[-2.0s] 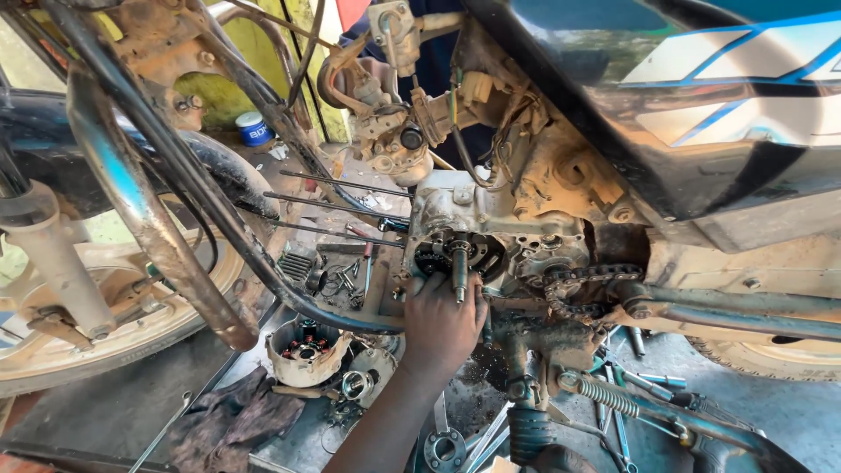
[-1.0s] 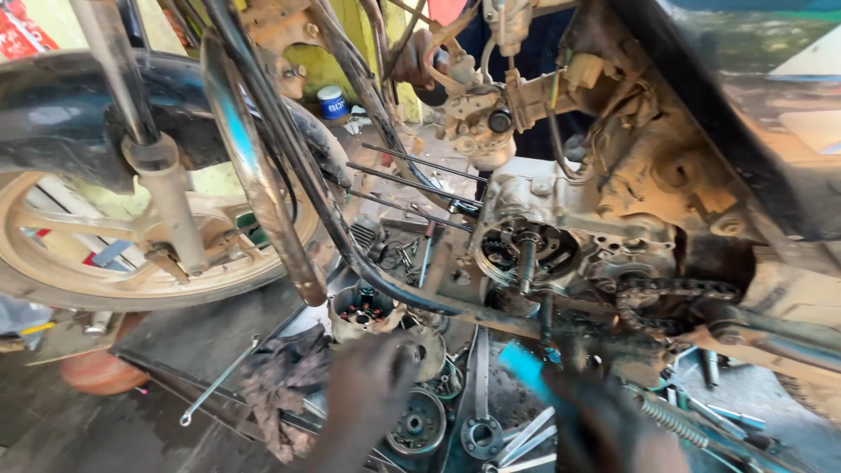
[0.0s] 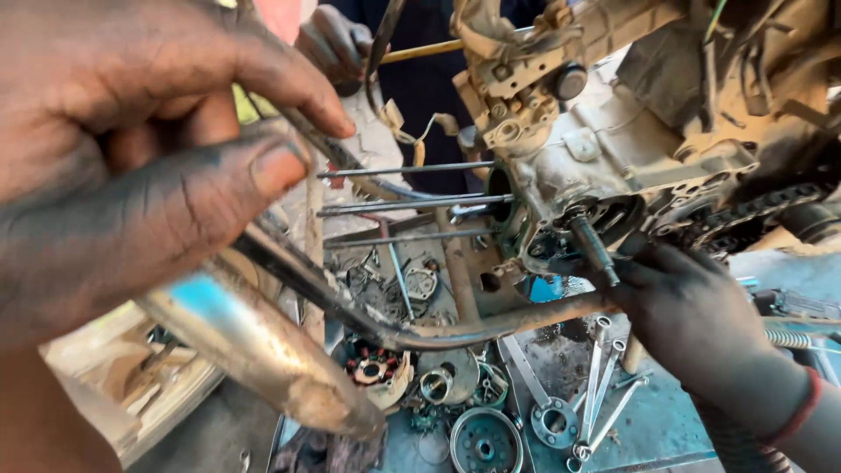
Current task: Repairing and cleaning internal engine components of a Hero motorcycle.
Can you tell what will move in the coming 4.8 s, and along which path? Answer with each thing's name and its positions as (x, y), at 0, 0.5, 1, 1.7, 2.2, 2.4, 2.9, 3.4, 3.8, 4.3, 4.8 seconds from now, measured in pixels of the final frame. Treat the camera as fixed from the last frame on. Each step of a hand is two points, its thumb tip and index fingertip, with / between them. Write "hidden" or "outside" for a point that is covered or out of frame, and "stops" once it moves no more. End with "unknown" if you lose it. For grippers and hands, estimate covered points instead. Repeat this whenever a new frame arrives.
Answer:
flat metal scraper blade: (633, 244) hidden hidden hidden (542, 276) (531, 274) (534, 272) (540, 246) (549, 232) (531, 250) (535, 247)
left hand: (280, 163)/(316, 108) (314, 155)/(342, 93) (312, 134)/(320, 92) (307, 131)/(321, 111) (254, 123)/(287, 116) (273, 116)/(289, 123) (274, 123)/(289, 121) (253, 118)/(273, 104) (235, 123)/(253, 121) (252, 121)/(257, 118) (254, 99)/(264, 115)
right hand: (636, 313)/(614, 294) (616, 327)/(563, 279) (589, 325)/(552, 276) (555, 292)/(552, 255) (557, 308)/(550, 276) (554, 312)/(545, 274) (547, 321)/(535, 275) (534, 301)/(535, 247) (538, 303)/(557, 234) (534, 310)/(536, 251) (516, 295)/(537, 245)

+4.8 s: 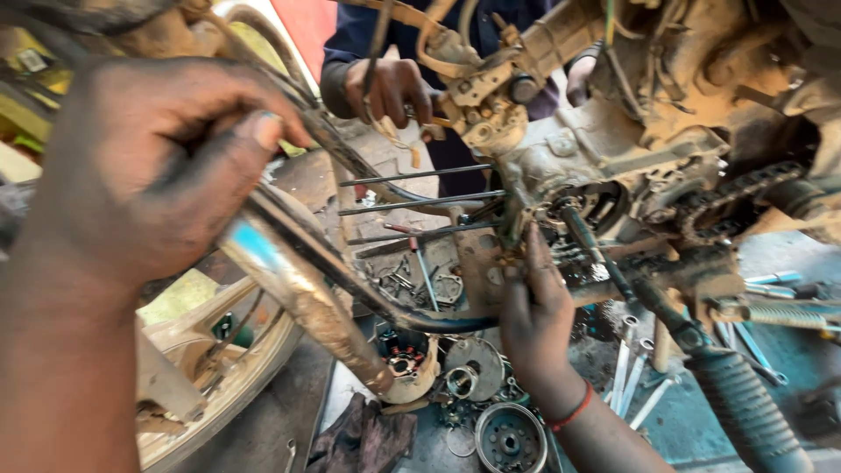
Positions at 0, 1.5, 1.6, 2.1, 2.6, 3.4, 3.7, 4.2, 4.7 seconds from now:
flat metal scraper blade: (531, 231) (544, 216) (547, 215) (533, 233) (538, 230) (578, 217) (595, 220) (586, 220) (587, 228)
left hand: (264, 117)/(275, 129) (251, 103)/(280, 112) (248, 102)/(279, 117) (258, 112)/(280, 115) (262, 108)/(276, 106) (250, 86)/(267, 102) (271, 88)/(277, 88) (290, 80)/(290, 95) (281, 84)/(290, 86)
right hand: (517, 277)/(532, 229) (516, 254)/(537, 211) (517, 252)/(542, 207) (523, 271)/(534, 230) (526, 267)/(539, 225) (539, 210)/(536, 201) (562, 204)/(555, 227) (550, 227)/(545, 203) (548, 226)/(543, 205)

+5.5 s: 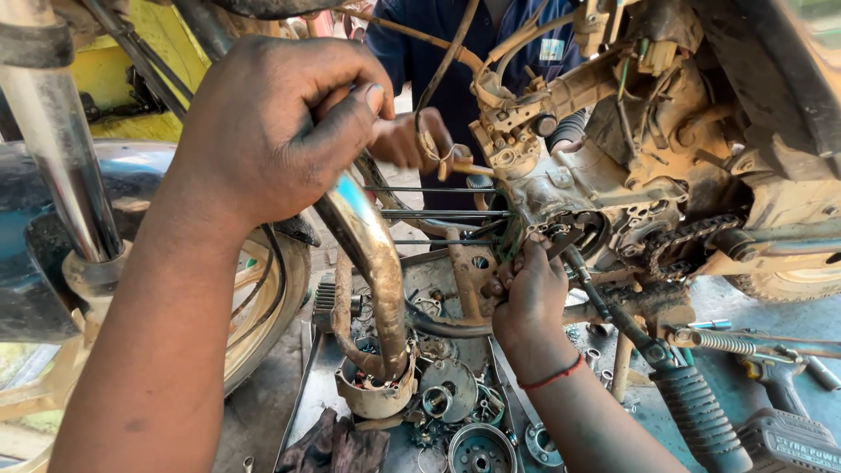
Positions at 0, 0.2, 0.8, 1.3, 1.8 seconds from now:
flat metal scraper blade: (562, 243) (561, 242) hidden hidden (616, 245)
right hand: (531, 243)/(532, 252) (531, 242)/(530, 252) (521, 351)/(521, 336) (630, 322)/(620, 293) (629, 278)/(628, 246)

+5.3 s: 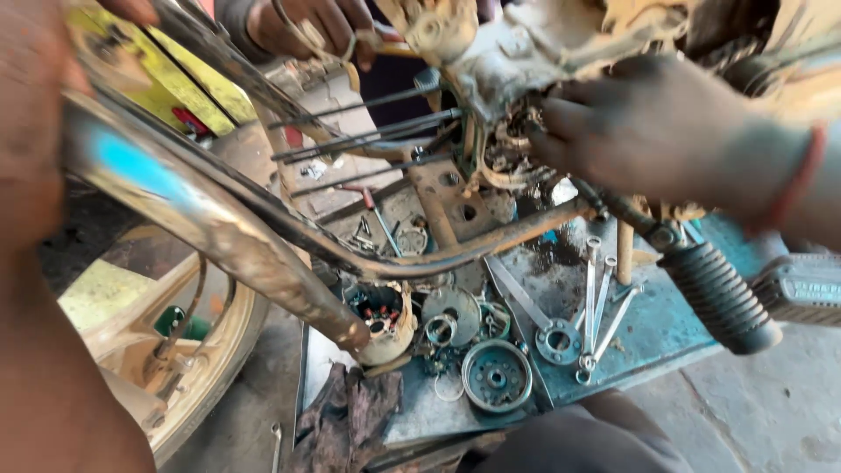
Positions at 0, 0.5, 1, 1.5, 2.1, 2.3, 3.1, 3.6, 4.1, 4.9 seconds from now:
flat metal scraper blade: hidden (585, 196) (529, 213) (580, 128) (554, 176) (513, 187) (576, 178) (576, 188) (568, 187) (581, 177)
left hand: (25, 24)/(117, 15) (56, 7)/(133, 57) (69, 0)/(151, 43) (71, 10)/(141, 13) (117, 13)/(169, 9) unknown
right hand: (581, 137)/(552, 129) (593, 228)/(600, 208) (552, 252)/(535, 206) (603, 190)/(598, 132) (559, 207)/(555, 187) (519, 202)/(513, 188) (592, 214)/(579, 199) (598, 240)/(543, 223) (590, 236)/(556, 208) (614, 231)/(574, 212)

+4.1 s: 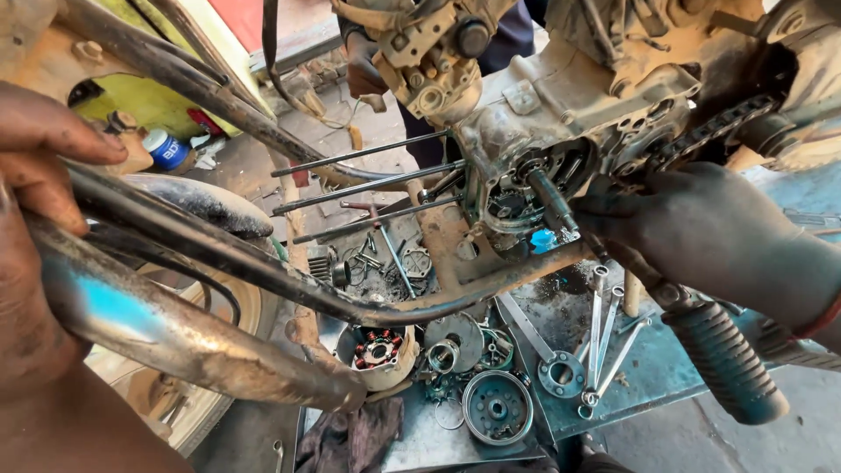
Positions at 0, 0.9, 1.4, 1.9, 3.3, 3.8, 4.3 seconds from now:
flat metal scraper blade: (599, 192) (614, 181) (611, 178) (642, 176) (617, 159) (572, 205) (589, 202)
left hand: outside/(85, 196) (27, 200)/(88, 206) outside/(41, 223) unknown
right hand: (624, 245)/(586, 213) (651, 239)/(605, 218) (654, 240)/(601, 212) (674, 224)/(612, 209) (653, 216)/(591, 213) (611, 226)/(552, 196) (626, 223)/(564, 198)

